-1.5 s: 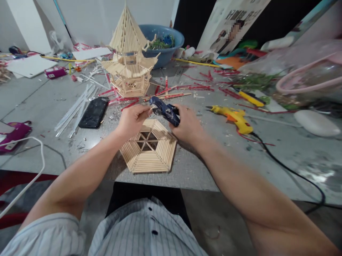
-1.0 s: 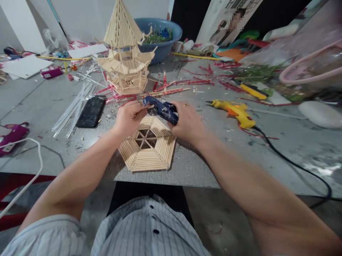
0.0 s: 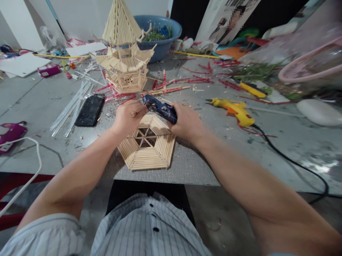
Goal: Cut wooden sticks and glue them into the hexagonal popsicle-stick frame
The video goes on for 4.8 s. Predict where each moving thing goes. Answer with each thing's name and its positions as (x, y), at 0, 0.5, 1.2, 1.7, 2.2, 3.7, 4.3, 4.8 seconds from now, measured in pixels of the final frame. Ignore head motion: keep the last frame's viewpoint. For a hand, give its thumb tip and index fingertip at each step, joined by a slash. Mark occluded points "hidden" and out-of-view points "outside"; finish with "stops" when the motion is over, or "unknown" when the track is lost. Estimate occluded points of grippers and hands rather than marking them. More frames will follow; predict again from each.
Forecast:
blue ratchet cutter: (161, 108) (160, 109) (169, 101) (165, 106) (175, 102) (159, 121) (163, 113) (162, 114)
short wooden stick piece: hidden hidden (146, 100) (145, 105) (153, 113) hidden hidden hidden
left hand: (148, 108)/(144, 118) (148, 108)/(145, 117) (150, 102)/(147, 106) (147, 101)/(141, 104) (155, 109)/(149, 111) (153, 132)/(153, 132) (149, 146)/(148, 147) (151, 148)/(147, 148)
right hand: (167, 122)/(165, 108) (166, 121)/(165, 112) (171, 115)/(171, 99) (168, 118)/(167, 102) (162, 116)/(163, 112) (160, 132)/(157, 127) (161, 127)/(160, 115) (160, 128)/(158, 114)

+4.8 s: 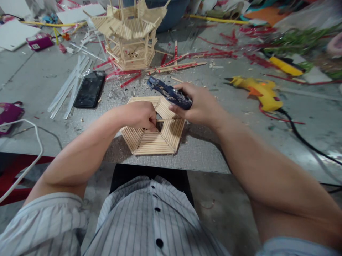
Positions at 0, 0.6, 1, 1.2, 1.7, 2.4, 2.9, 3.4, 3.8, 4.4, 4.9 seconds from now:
blue ratchet cutter: (170, 93) (169, 95) (168, 96) (167, 97) (168, 96) (173, 87) (172, 87) (171, 88) (171, 88) (169, 89) (182, 78)
short wooden stick piece: hidden hidden hidden hidden (160, 120) (157, 86) (157, 87) hidden hidden hidden (159, 89)
left hand: (156, 132)/(151, 133) (156, 132)/(151, 133) (155, 132)/(152, 133) (155, 132)/(151, 133) (156, 125)/(152, 127) (162, 89)/(159, 90) (160, 87)/(160, 92) (160, 89)/(156, 95) (159, 88)/(154, 95) (158, 88)/(153, 95) (161, 93)/(157, 96)
right hand: (167, 110)/(166, 94) (168, 111)/(165, 96) (169, 112)/(164, 96) (169, 112)/(164, 97) (171, 110)/(164, 93) (177, 103)/(175, 80) (176, 103)/(173, 83) (176, 105)/(175, 88) (178, 105)/(175, 93) (174, 104)/(174, 96) (183, 95)/(189, 75)

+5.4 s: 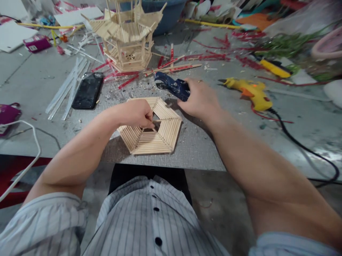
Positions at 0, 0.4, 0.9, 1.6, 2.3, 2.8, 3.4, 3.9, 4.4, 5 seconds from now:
blue ratchet cutter: (174, 85) (173, 87) (173, 87) (173, 88) (171, 88) (171, 89) (169, 90) (169, 90) (168, 90) (182, 76)
short wooden stick piece: (154, 129) hidden hidden hidden (155, 90) (154, 90) (153, 92) (152, 91) (154, 89) (158, 87)
left hand: (151, 128)/(147, 129) (152, 130)/(148, 132) (151, 131)/(147, 133) (150, 130)/(147, 132) (156, 90)/(153, 95) (155, 90)/(155, 94) (156, 89)/(153, 100) (151, 93)/(151, 100) (155, 90)/(150, 100) (159, 90)/(155, 97)
right hand: (177, 101)/(179, 84) (176, 102)/(179, 83) (174, 101)/(177, 83) (174, 103)/(177, 84) (175, 103)/(171, 79) (173, 103)/(170, 82) (173, 104)/(170, 84) (174, 103)/(171, 86) (174, 104)/(173, 91) (181, 94)/(184, 74)

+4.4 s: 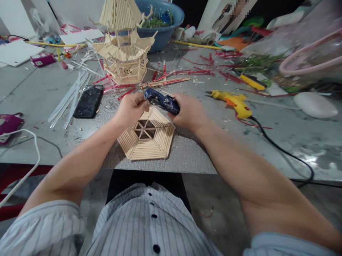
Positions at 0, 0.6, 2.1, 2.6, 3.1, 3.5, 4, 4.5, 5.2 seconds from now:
blue ratchet cutter: (162, 101) (175, 89) (162, 101) (185, 77) (197, 84) (198, 91) (179, 83) (204, 72) (208, 80)
right hand: (169, 113)/(167, 102) (174, 104)/(176, 87) (168, 113)/(167, 98) (193, 90)/(196, 67) (211, 73)/(203, 65) (212, 78)/(202, 72) (181, 104)/(187, 70) (208, 82)/(210, 52) (225, 87)/(220, 62)

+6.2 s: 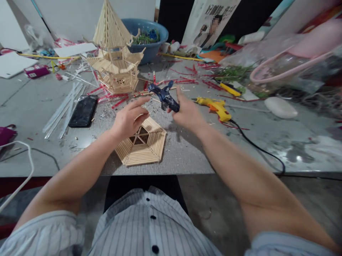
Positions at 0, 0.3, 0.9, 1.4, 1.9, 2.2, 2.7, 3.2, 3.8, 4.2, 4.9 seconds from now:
blue ratchet cutter: (168, 97) (161, 99) (161, 96) (179, 95) (178, 102) (179, 104) (167, 92) (162, 97) (163, 98) (162, 101) (164, 99)
left hand: (147, 114)/(147, 116) (148, 117)/(148, 119) (147, 116)/(145, 118) (140, 110)/(141, 111) (139, 109)/(139, 109) (139, 109)/(140, 110) (144, 112)/(145, 113) (146, 116)/(144, 118) (148, 117)/(145, 118) (149, 118)/(149, 120) (143, 111)/(146, 108)

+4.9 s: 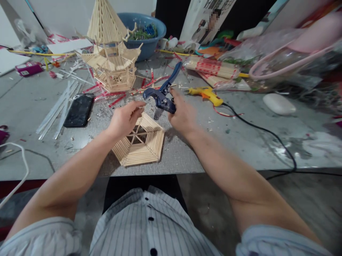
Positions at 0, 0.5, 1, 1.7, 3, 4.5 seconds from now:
blue ratchet cutter: (162, 97) (162, 99) (169, 95) (174, 102) (177, 105) (153, 103)
short wooden stick piece: hidden (139, 104) (132, 97) (130, 99) (130, 100) (141, 108)
left hand: (141, 109)/(144, 107) (140, 107)/(138, 108) (134, 103)/(133, 105) (130, 103)/(127, 110) (130, 103)/(131, 107) (150, 107)/(144, 109)
right hand: (171, 111)/(168, 90) (170, 111)/(166, 92) (178, 106)/(177, 87) (192, 92)/(183, 86) (197, 95)/(189, 89) (164, 115)/(155, 100)

